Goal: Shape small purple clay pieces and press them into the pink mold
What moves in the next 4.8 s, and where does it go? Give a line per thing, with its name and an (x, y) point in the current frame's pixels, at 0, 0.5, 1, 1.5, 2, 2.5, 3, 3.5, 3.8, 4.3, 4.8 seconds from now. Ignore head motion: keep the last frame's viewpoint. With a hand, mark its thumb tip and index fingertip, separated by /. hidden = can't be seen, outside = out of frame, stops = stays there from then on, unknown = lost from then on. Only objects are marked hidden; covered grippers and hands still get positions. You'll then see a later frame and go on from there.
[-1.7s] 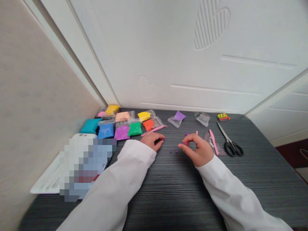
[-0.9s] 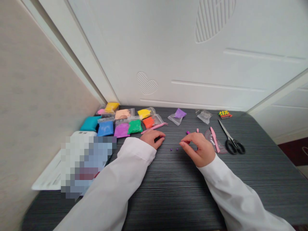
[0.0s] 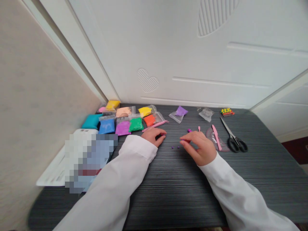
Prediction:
small purple clay piece: (181, 140) (166, 159) stops
small purple clay piece: (172, 148) (172, 148) (172, 148) (172, 151) (174, 154) (176, 148) (170, 156) (169, 162) stops
right hand: (183, 143)/(181, 140) (168, 160)/(168, 156) (176, 150)/(174, 144) (174, 151)/(174, 149) (175, 155)/(175, 153) (179, 152)/(175, 149) (172, 159)/(170, 156) (182, 148)/(179, 144) (180, 149)/(179, 148) (180, 148)/(178, 147) (179, 149)/(180, 149)

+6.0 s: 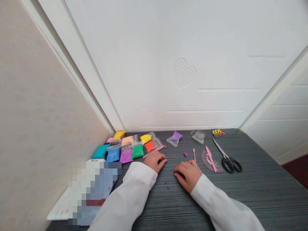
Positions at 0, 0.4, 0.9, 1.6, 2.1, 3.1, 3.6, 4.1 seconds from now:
small purple clay piece: (166, 184) (166, 184) (166, 184) (172, 184) (174, 172) (171, 172) stops
tiny purple clay ball: (166, 160) (168, 158) (171, 155) stops
left hand: (167, 159)/(166, 159) (171, 156)/(172, 153) (163, 184)/(165, 173) (171, 186)/(172, 183) (172, 173)/(174, 170) (166, 186)/(167, 178) (167, 179)/(167, 177) (166, 176)/(168, 172)

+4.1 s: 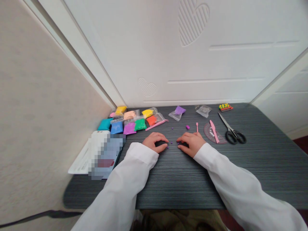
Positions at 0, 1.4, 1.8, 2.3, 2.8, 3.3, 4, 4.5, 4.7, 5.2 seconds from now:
left hand: (167, 145)/(168, 142) (171, 140)/(172, 139) (171, 140)/(172, 138) (171, 140)/(172, 139) (170, 140)/(172, 138) (170, 140)/(172, 138) (170, 138)/(171, 137) stops
right hand: (179, 146)/(177, 142) (179, 146)/(177, 142) (179, 146)/(177, 142) (179, 146)/(177, 142) (179, 146)/(177, 142) (179, 146)/(177, 142) (179, 146)/(177, 141) (180, 147)/(177, 140) (181, 149)/(177, 140) (178, 157)/(175, 144)

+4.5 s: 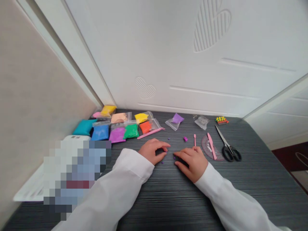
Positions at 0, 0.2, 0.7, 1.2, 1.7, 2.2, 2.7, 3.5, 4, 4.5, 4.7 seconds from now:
small purple clay piece: (172, 153) (174, 154) (171, 160) (175, 158) (174, 159) (172, 157) (172, 161) (176, 158) stops
right hand: (178, 163)/(174, 155) (179, 167)/(174, 155) (175, 177)/(172, 159) (175, 173)/(174, 159) (181, 168)/(178, 157) (176, 175)/(174, 159) (175, 176)/(173, 159) (178, 171)/(177, 157) (177, 174)/(175, 157) (181, 167)/(179, 154) (193, 160)/(192, 152)

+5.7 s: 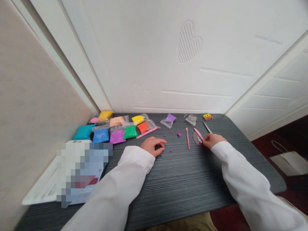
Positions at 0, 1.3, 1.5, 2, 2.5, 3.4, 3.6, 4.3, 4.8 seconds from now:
translucent pink protractor: (198, 139) (200, 136) (204, 143) (176, 136) (175, 138) (175, 141) (173, 139) (176, 144) (177, 145)
left hand: (163, 149)/(166, 143) (162, 148)/(166, 143) (162, 148)/(166, 142) (158, 147)/(161, 142) (162, 146)/(164, 145) (164, 146)/(164, 149) (162, 145)/(162, 148) (159, 147)/(165, 147) (161, 153)/(169, 151)
right hand: (204, 142)/(206, 143) (200, 142)/(200, 141) (207, 147)/(204, 143) (177, 139)/(176, 138) (177, 145)/(173, 142) (178, 139)/(176, 133) (169, 164)/(172, 133) (177, 166)/(171, 143) (178, 167)/(173, 145)

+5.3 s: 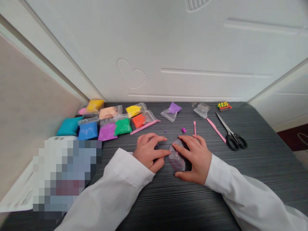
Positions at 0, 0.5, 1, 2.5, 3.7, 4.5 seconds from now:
translucent pink protractor: (177, 158) (177, 156) (177, 157) (174, 158) (180, 136) (170, 153)
small purple clay piece: hidden hidden hidden hidden (177, 127) (167, 145)
left hand: (161, 156)/(172, 154) (161, 156)/(171, 154) (163, 156)/(171, 155) (146, 157)/(154, 148) (160, 141)/(161, 130) (162, 149)/(162, 151)
right hand: (178, 175)/(174, 146) (176, 175)/(173, 145) (176, 174)/(172, 146) (180, 178)/(169, 143) (205, 129)/(191, 133) (185, 156)/(183, 167)

